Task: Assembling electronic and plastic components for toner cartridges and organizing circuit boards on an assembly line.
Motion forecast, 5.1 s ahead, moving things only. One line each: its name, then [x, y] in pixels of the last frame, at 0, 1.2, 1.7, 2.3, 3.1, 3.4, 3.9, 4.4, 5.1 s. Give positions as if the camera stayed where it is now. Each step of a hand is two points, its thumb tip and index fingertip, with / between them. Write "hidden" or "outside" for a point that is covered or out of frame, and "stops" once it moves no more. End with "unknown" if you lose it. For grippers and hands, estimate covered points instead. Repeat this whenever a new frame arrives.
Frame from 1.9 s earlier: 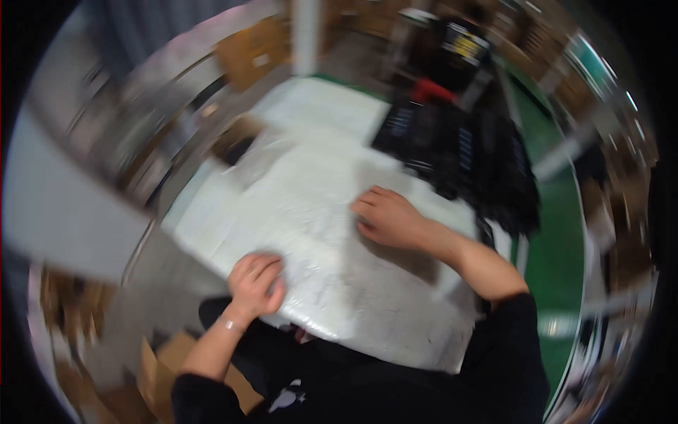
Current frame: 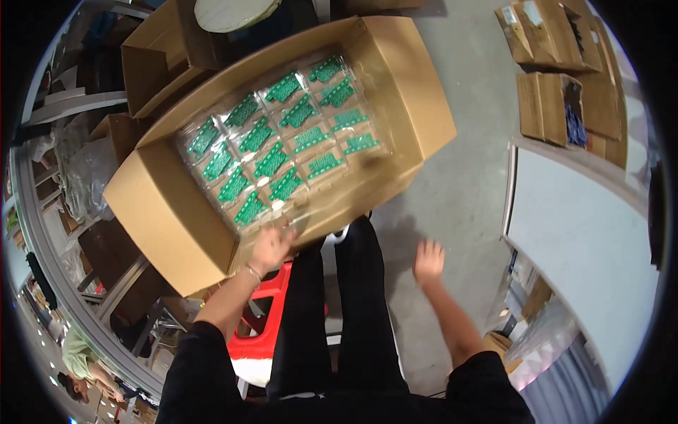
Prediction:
small stack of green circuit boards: hidden [265, 94] [199, 137] [208, 158] [220, 190] [237, 201] [235, 210] outside outside
small stack of green circuit boards: hidden hidden [229, 120] [248, 146] [275, 181] [288, 197] [288, 198] [213, 395] outside
left hand: [294, 230]/[291, 223] [274, 103]/[270, 94] [200, 143]/[193, 133] [219, 170]/[212, 154] [235, 205]/[235, 192] [252, 218]/[249, 205] [253, 222]/[254, 209] outside/[241, 391] outside
right hand: [414, 264]/[413, 253] [333, 66]/[322, 60] [238, 108]/[226, 104] [263, 142]/[253, 139] [288, 177]/[277, 173] [287, 194]/[283, 191] [297, 197]/[283, 187] [235, 405]/[208, 378] outside

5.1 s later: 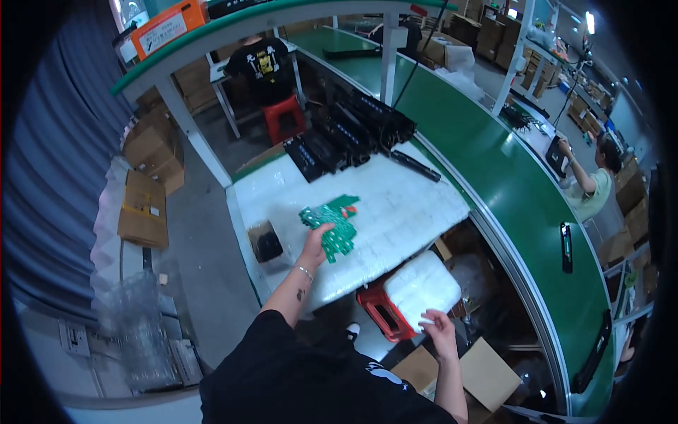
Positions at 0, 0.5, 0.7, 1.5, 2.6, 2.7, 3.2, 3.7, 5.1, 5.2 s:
large open cardboard box: [466, 382] [466, 382] [466, 382] [466, 382] outside outside outside outside stops
clear plastic tray: [417, 404] [417, 404] [417, 404] [417, 404] [417, 404] [417, 404] [417, 404] [417, 404] outside outside
small stack of green circuit boards: [334, 228] [327, 213] [318, 212] [378, 239] hidden hidden hidden hidden hidden hidden
small stack of green circuit boards: [323, 215] [296, 196] [296, 196] hidden hidden hidden hidden hidden hidden hidden
left hand: [334, 226]/[339, 220] [317, 203]/[324, 200] [310, 206]/[316, 201] [395, 362]/[403, 359] [467, 358]/[477, 357] [467, 349]/[479, 349] [408, 378]/[419, 376] [404, 409]/[407, 416] outside outside
right hand: [426, 324]/[429, 312] [445, 328]/[445, 323] [449, 329]/[449, 324] [368, 419]/[368, 418] outside outside outside [322, 416]/[324, 420] outside outside

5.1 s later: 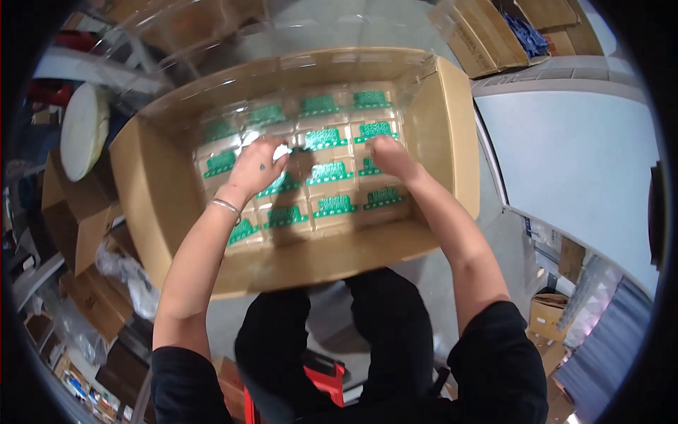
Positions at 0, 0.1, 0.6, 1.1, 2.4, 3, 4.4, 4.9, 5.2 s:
clear plastic tray: [275, 69] [284, 67] [291, 66] [284, 50] [183, 105] stops
thick stack of green circuit boards: hidden hidden hidden hidden [328, 140] [334, 164] [291, 221] [281, 180] [284, 185]
thick stack of green circuit boards: hidden hidden hidden hidden [364, 128] [369, 166] [326, 207] [325, 210] [271, 145]
left hand: [285, 151]/[287, 138] [295, 149]/[299, 141] [305, 121]/[305, 119] [288, 86]/[291, 85] [314, 143]/[318, 132] [319, 171]/[323, 159] [281, 233]/[283, 211] [269, 190]/[269, 172] [277, 199]/[276, 174]
right hand: [372, 150]/[366, 145] [366, 131]/[365, 128] [368, 109]/[372, 104] [371, 79]/[370, 75] [377, 124]/[372, 118] [376, 158]/[373, 154] [332, 212]/[329, 204] [335, 208]/[328, 203] [289, 154]/[283, 144]

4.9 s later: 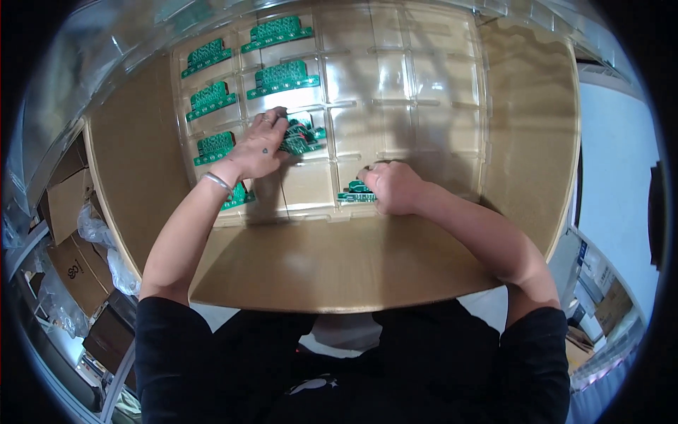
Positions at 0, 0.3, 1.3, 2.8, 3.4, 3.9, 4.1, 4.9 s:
thick stack of green circuit boards: [301, 136] [304, 144] [206, 67] [226, 156] [182, 213] outside hidden hidden
thick stack of green circuit boards: [362, 189] [287, 80] [259, 45] [222, 209] [223, 311] outside hidden hidden
left hand: [282, 149]/[283, 121] [293, 164]/[295, 125] [203, 81]/[209, 54] [220, 174]/[227, 137] [182, 248]/[194, 187] outside unknown
right hand: [377, 189]/[368, 179] [315, 97]/[308, 81] [277, 43]/[273, 39] [236, 215]/[227, 199] [237, 220]/[227, 205] outside unknown

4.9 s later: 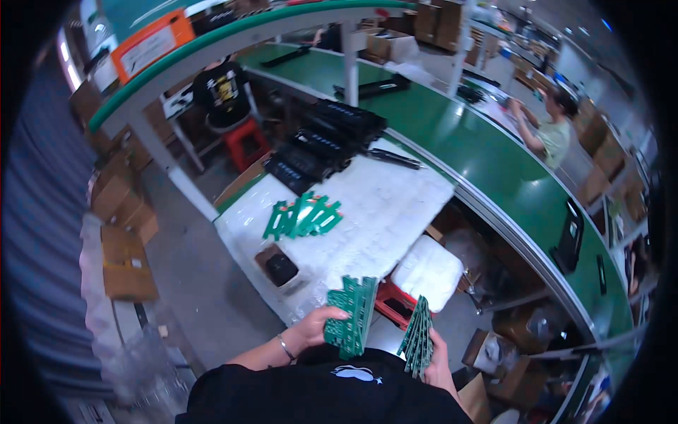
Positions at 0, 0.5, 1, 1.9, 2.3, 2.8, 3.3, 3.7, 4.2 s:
thick stack of green circuit boards: [352, 315] [296, 310] [309, 277] [325, 225] [324, 244] [313, 242] stops
thick stack of green circuit boards: [417, 336] [353, 224] [308, 210] stops
left hand: [344, 318]/[362, 310] [286, 307]/[299, 296] [300, 277]/[300, 268] [325, 243]/[310, 226] [337, 256]/[318, 233] [341, 251]/[324, 227] [324, 313]/[318, 319] [253, 365]/[240, 359] [227, 335]/[219, 318]
right hand: [433, 328]/[417, 326] [347, 215]/[345, 212] [305, 216]/[296, 208] [345, 223]/[342, 231] [337, 230]/[336, 229] [353, 262]/[351, 264] [326, 314]/[325, 318] [248, 360]/[243, 373] [211, 310]/[207, 326]

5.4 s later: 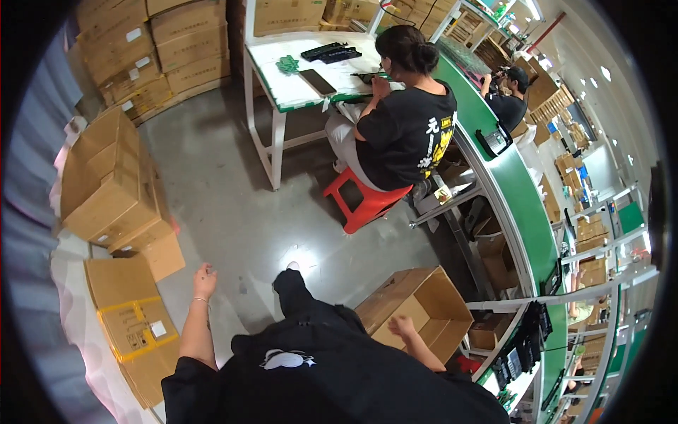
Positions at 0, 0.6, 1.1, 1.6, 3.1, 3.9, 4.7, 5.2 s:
black electric screwdriver: hidden [377, 42] [377, 42] [377, 42] [377, 25] [375, 13] [383, 12] [380, 12]
left hand: [218, 278]/[212, 271] [226, 228]/[222, 230] [236, 165]/[235, 165] [230, 180]/[231, 180] [342, 40]/[340, 35] [361, 21]/[363, 27] [365, 23]/[367, 27] [368, 28]/[364, 29]
right hand: [392, 312]/[390, 315] [380, 71]/[379, 72] [368, 74]/[367, 78] [390, 64]/[396, 69] [377, 20]/[371, 23] [368, 6]/[365, 15] [393, 4]/outside [388, 2]/outside

